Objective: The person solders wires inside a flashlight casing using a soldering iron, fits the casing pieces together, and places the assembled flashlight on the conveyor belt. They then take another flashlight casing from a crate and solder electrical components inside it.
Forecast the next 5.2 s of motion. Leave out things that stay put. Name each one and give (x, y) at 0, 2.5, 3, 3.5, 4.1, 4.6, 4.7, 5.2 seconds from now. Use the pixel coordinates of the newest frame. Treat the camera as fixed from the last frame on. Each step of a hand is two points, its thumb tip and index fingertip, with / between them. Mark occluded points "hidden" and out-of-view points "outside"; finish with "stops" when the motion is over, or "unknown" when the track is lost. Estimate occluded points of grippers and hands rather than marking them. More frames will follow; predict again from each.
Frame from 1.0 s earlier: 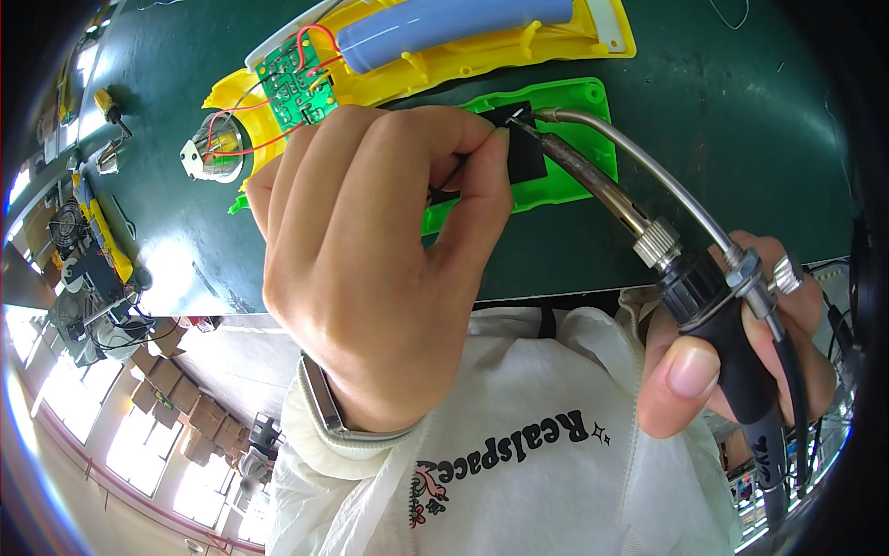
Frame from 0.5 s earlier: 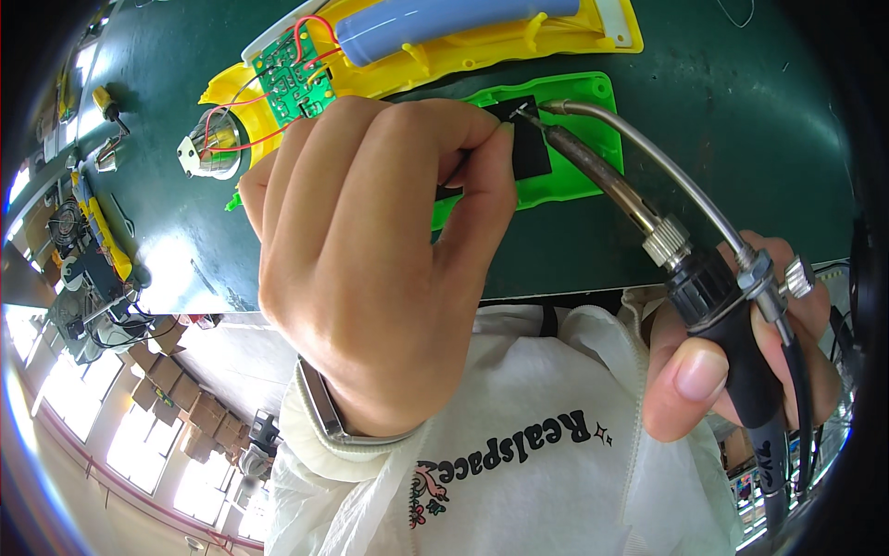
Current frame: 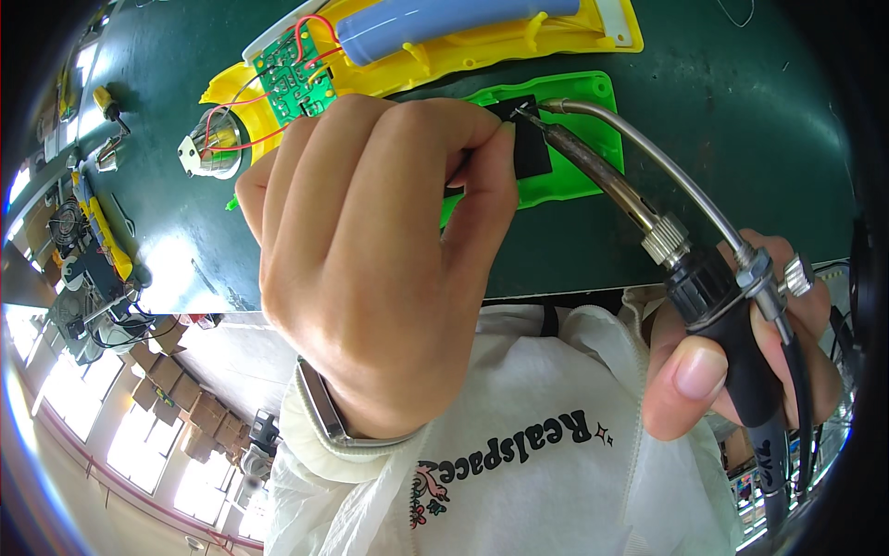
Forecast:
soldering iron with solder feed tube: (689, 275) (690, 276) (717, 277) (728, 283) (734, 279) (812, 249) (808, 240) hidden
right hand: (717, 368)/(791, 316) (712, 383)/(780, 321) (703, 391)/(766, 326) (714, 387)/(770, 325) (752, 384)/(794, 316) (837, 309)/(838, 224) unknown

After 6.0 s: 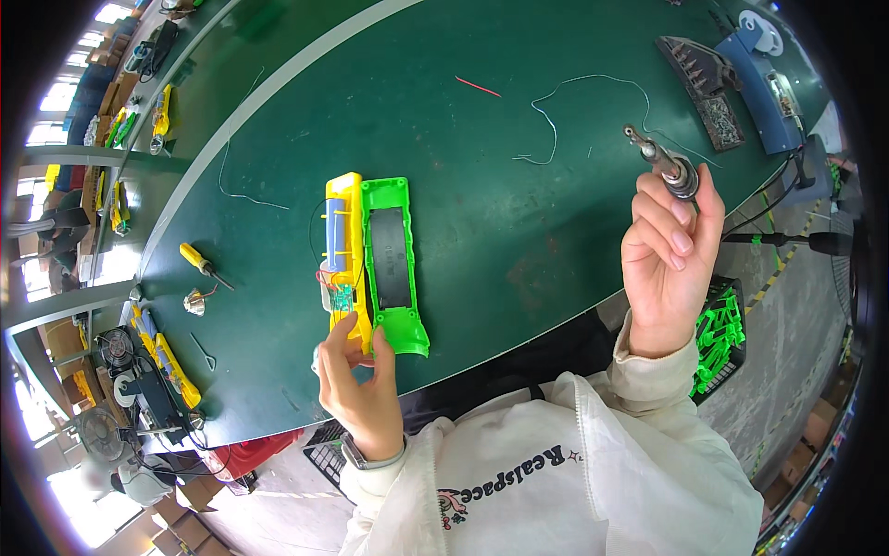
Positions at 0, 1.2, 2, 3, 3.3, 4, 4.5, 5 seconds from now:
soldering iron with solder feed tube: (672, 170) (658, 166) (658, 166) (644, 162) (645, 164) (633, 174) (610, 181) (598, 195)
green casing half with black panel: (392, 264) (410, 265) stops
left hand: (374, 333)/(349, 315) (414, 344)/(382, 324) (414, 342)/(380, 323) (412, 343)/(381, 322) (415, 344)/(381, 321) (418, 347)/(382, 325) outside outside
right hand: (701, 167)/(670, 167) (682, 159)/(648, 151) (685, 159)/(658, 159) (680, 157)/(639, 156) (682, 161)/(647, 157) (674, 182)/(647, 154) (647, 177)/(632, 146) (623, 185)/(623, 162)

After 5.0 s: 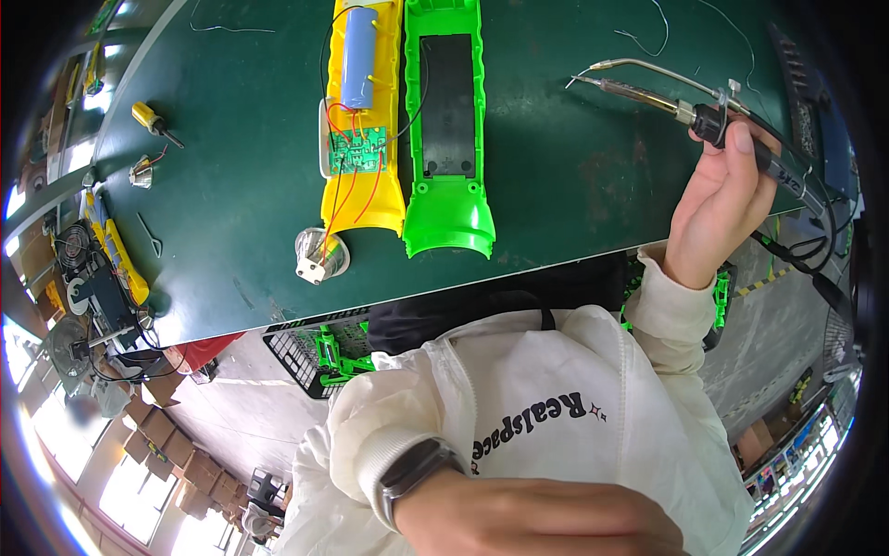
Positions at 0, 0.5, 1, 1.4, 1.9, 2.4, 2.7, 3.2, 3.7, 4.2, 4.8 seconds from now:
right hand: (739, 125)/(737, 102) (719, 125)/(723, 109) stops

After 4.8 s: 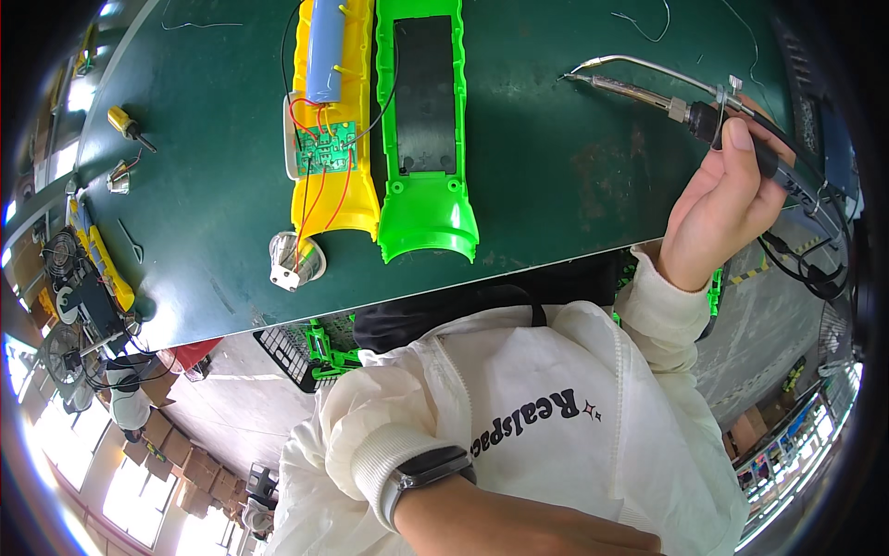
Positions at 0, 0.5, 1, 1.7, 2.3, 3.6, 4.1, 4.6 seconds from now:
soldering iron with solder feed tube: (697, 118) (707, 118) (721, 111) (735, 109) (747, 120) (706, 177) (676, 181) (682, 188)
green casing half with black panel: (425, 114) (425, 114) (431, 113) (487, 97) (497, 83) stops
left hand: outside (564, 526)/(589, 508) (400, 281)/(411, 248) (486, 269)/(496, 233) (511, 247)/(516, 197) (465, 117)/(476, 89) (472, 97)/(490, 74) (478, 107)/(468, 88)
right hand: (733, 114)/(745, 105) (744, 119)/(745, 106) (761, 125)/(745, 95) (777, 133)/(740, 113) (786, 146)/(763, 101) (728, 237)/(751, 164) (695, 268)/(723, 170) (705, 270)/(731, 181)

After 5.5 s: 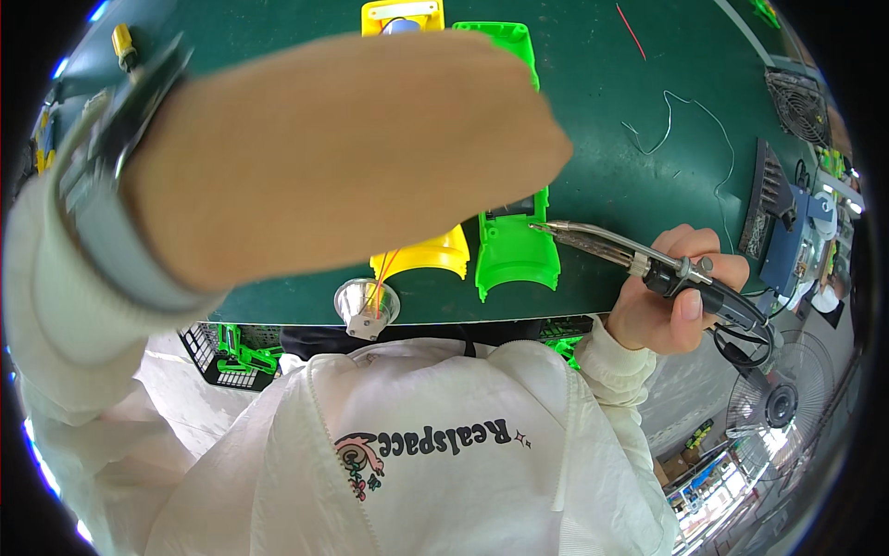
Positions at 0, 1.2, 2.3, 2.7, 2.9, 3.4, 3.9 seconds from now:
soldering iron with solder feed tube: (660, 272) (682, 286) (693, 272) (695, 290) (692, 279) (666, 270) (642, 258)
left hand: (482, 197)/(486, 165) (482, 211)/(472, 208) (482, 200)/(487, 185) (471, 197)/(492, 180) (475, 198)/(491, 179) (488, 212)/(502, 197) (477, 217)/(495, 201)
right hand: (685, 299)/(703, 257) (714, 309)/(715, 272) (727, 298)/(724, 251) (712, 347)/(730, 285) (712, 331)/(727, 272) (677, 321)/(707, 261) (660, 310)/(681, 249)

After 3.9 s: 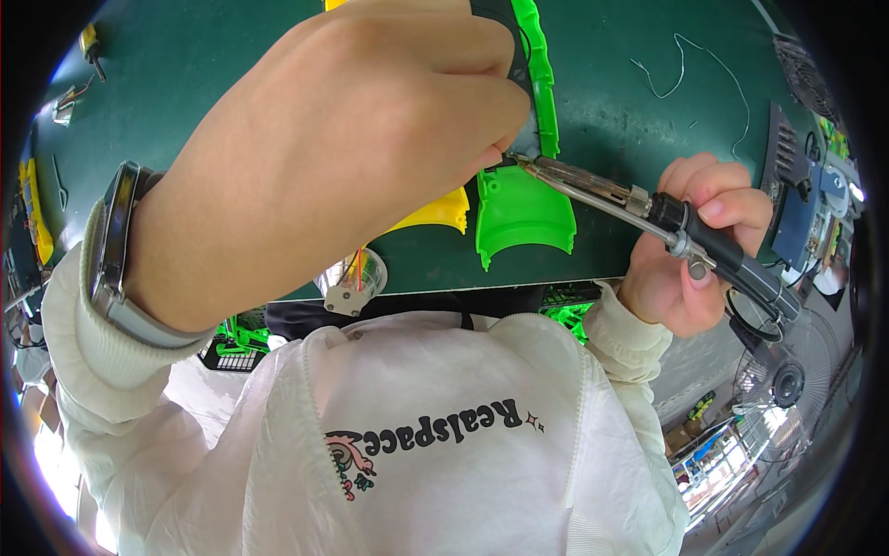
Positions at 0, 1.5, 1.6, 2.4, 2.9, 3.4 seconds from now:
soldering iron with solder feed tube: (664, 213) (661, 203) (661, 203) (672, 207) (685, 211) (685, 211)
right hand: (687, 275)/(708, 205) (700, 226)/(710, 177) (700, 227)/(710, 178) (710, 228)/(717, 186) (719, 231)/(715, 197) (719, 232)/(715, 195)

